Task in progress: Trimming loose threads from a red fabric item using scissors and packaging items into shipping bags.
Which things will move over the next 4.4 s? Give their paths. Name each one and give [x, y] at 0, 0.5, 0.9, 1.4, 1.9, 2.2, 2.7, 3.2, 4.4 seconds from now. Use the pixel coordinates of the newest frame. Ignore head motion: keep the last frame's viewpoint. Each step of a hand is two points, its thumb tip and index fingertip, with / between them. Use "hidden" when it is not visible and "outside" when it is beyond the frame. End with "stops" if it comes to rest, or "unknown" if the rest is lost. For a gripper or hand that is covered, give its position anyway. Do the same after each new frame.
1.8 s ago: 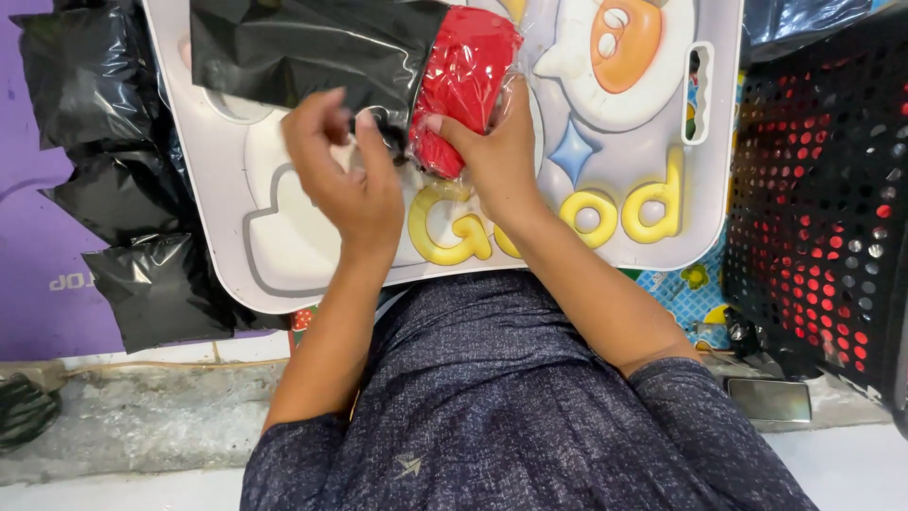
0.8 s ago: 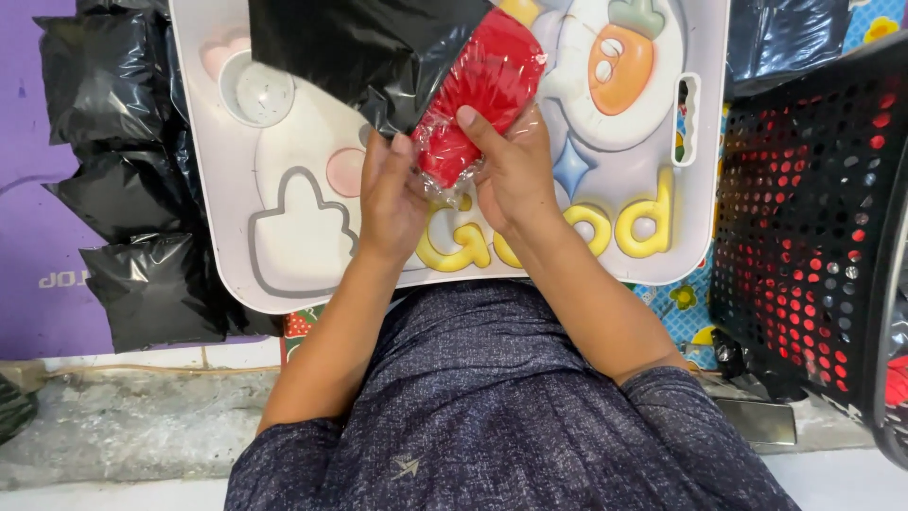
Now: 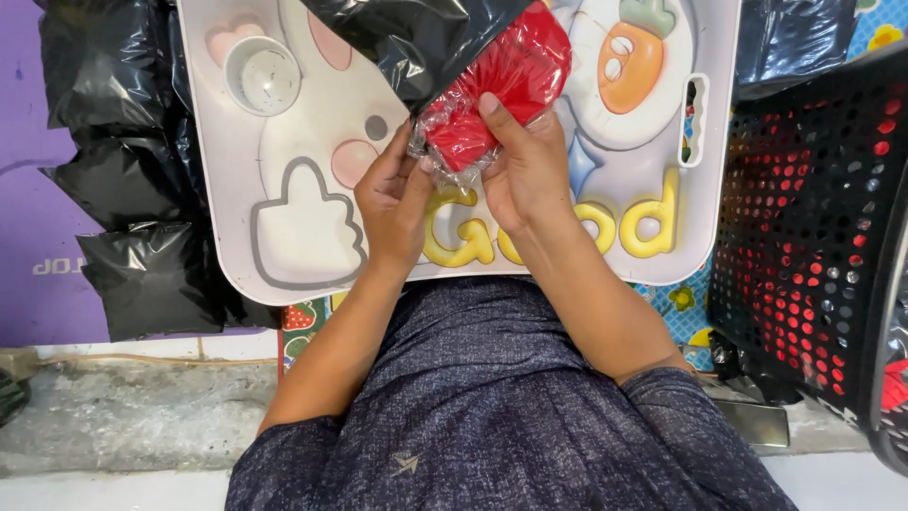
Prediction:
red fabric item in clear plastic wrap: [499, 85] [513, 79] [498, 84] [519, 76] [541, 67] [547, 61] [543, 56] [543, 55] [511, 78]
black plastic shipping bag: [411, 40] [416, 39] [307, 16] [431, 20] [503, 13] [508, 8] [495, 9] [481, 7] [475, 4]
left hand: [430, 166]/[414, 121] [459, 182]/[459, 157] [459, 54]/outside [547, 99]/[572, 78] [444, 99]/[444, 67] [467, 112]/[472, 99] [481, 142]/[479, 128] [466, 131]/[467, 118] [419, 88]/[425, 48]
right hand: [489, 104]/[496, 71] [494, 101]/[513, 76] [476, 124]/[486, 101] [486, 123]/[495, 108] [526, 71]/[542, 48] [537, 59]/[548, 39] [527, 56]/[542, 37] [519, 63]/[536, 38] [528, 69]/[526, 49]

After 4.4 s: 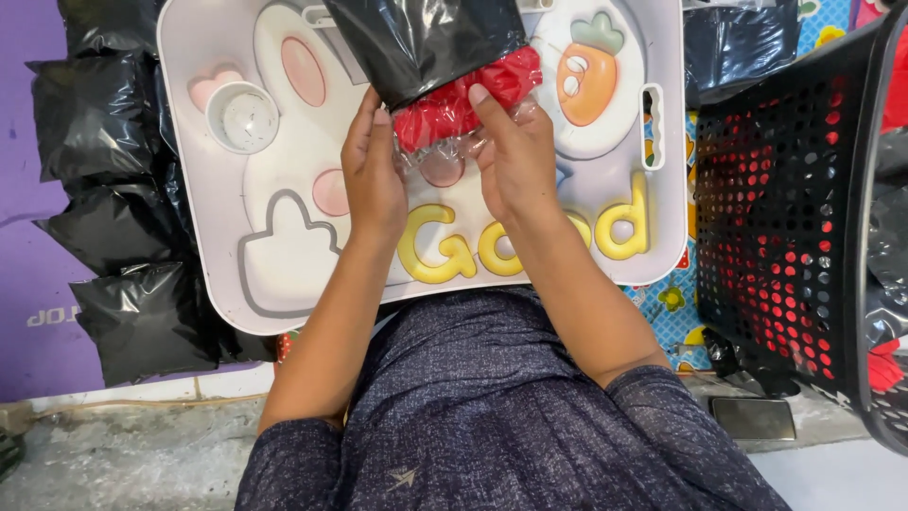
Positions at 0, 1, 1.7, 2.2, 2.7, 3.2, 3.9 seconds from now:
red fabric item in clear plastic wrap: [465, 102] [491, 87] [488, 98] [441, 131] [444, 132] hidden hidden
black plastic shipping bag: [428, 40] [418, 46] [411, 19] [447, 46] [445, 57] [447, 61] [456, 57]
left hand: [383, 118]/[388, 82] [449, 184]/[441, 149] [473, 82]/[479, 63] [415, 95]/[375, 53] [420, 111]/[420, 88] [460, 148]/[450, 118] [461, 131]/[420, 69]
right hand: [480, 93]/[477, 76] [484, 88]/[486, 75] [468, 134]/[466, 120] [480, 102]/[476, 94] [464, 93]/[467, 70] [480, 85]/[477, 71] [466, 113]/[464, 119]

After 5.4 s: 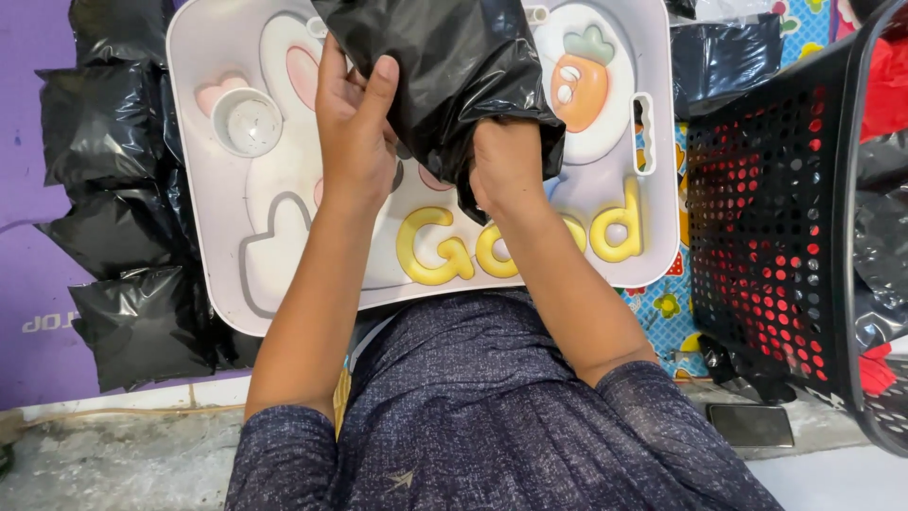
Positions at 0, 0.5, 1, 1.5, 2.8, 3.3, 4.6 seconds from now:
black plastic shipping bag: [451, 78] [457, 71] [449, 73] [455, 75] [435, 126] [431, 108] [451, 92]
left hand: [392, 69]/[372, 19] [443, 111]/[430, 87] [443, 111]/[434, 99] [460, 122]/[443, 93] [372, 146]/[372, 111] [364, 136]/[361, 117] [452, 185]/[437, 124]
right hand: [481, 106]/[476, 96] [474, 103]/[468, 95] [476, 107]/[467, 101] [480, 106]/[469, 103] [524, 145]/[498, 126] [567, 67]/[577, 37] [443, 189]/[459, 111]

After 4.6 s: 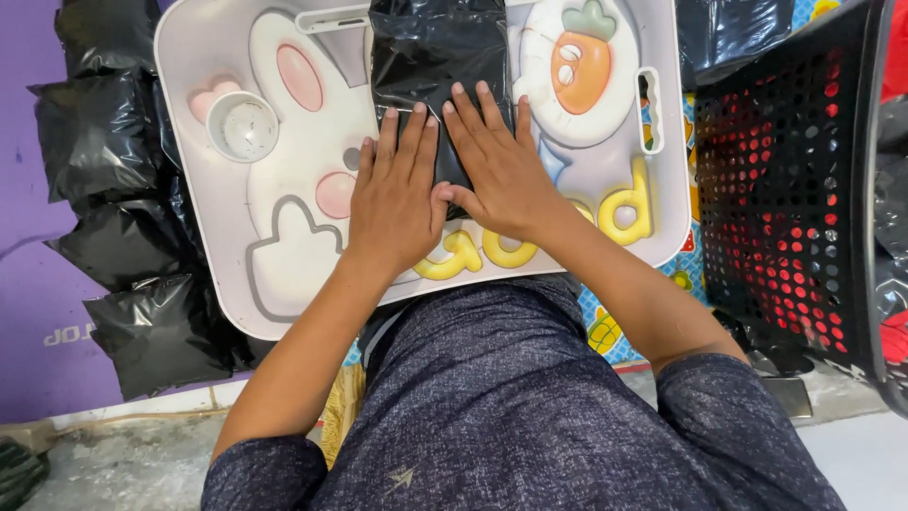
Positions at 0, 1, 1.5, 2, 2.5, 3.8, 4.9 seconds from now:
black plastic shipping bag: [440, 88] [440, 96] [439, 92] [437, 97] [438, 98] [443, 114] [432, 55]
left hand: [447, 185]/[427, 122] [452, 186]/[437, 123] [445, 191]/[434, 126] [447, 198]/[438, 129] [446, 198]/[440, 131] [449, 255]/[436, 159] [383, 82]/[369, 79]
right hand: [437, 191]/[449, 107] [458, 182]/[451, 118] [464, 182]/[457, 117] [436, 203]/[439, 121] [438, 201]/[440, 122] [466, 223]/[453, 156] [486, 82]/[502, 29]

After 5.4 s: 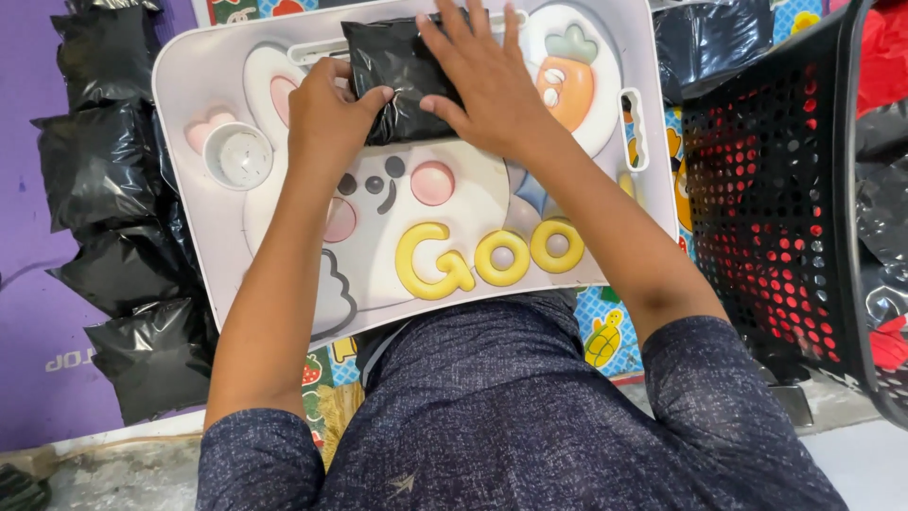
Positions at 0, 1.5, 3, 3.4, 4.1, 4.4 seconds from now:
black plastic shipping bag: [409, 78] [423, 92] [361, 154] [286, 213] [70, 313] [89, 300]
left hand: [381, 97]/[355, 81] [410, 93]/[388, 39] [329, 207]/[326, 163] [286, 286]/[236, 244] [66, 334]/outside [106, 336]/[69, 310]
right hand: [428, 99]/[426, 27] [431, 78]/[409, 23] [386, 159]/[400, 132] [323, 244]/[327, 206] [356, 251]/[357, 236] [410, 222]/[414, 216]

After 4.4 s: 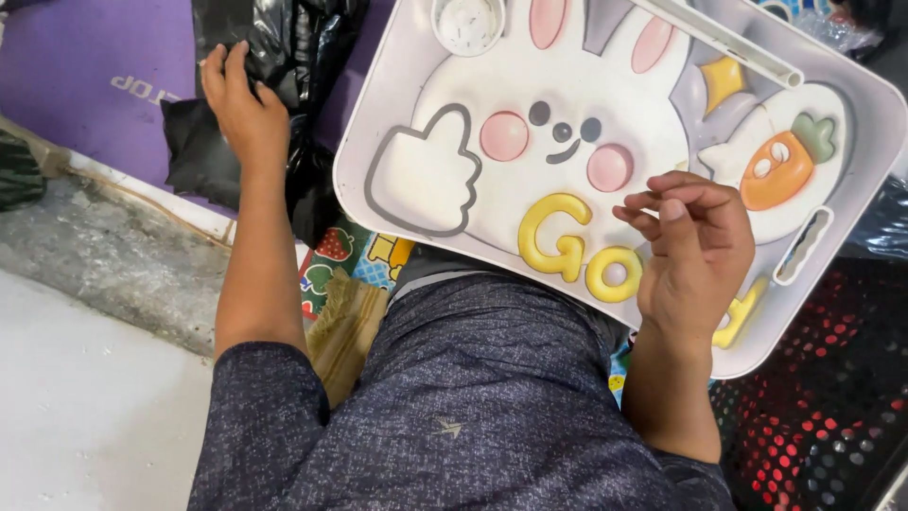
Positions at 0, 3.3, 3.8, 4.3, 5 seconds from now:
black plastic shipping bag: [263, 50] hidden hidden [636, 137] [636, 137]
red fabric item with black trim: hidden hidden hidden [606, 168] [637, 159]

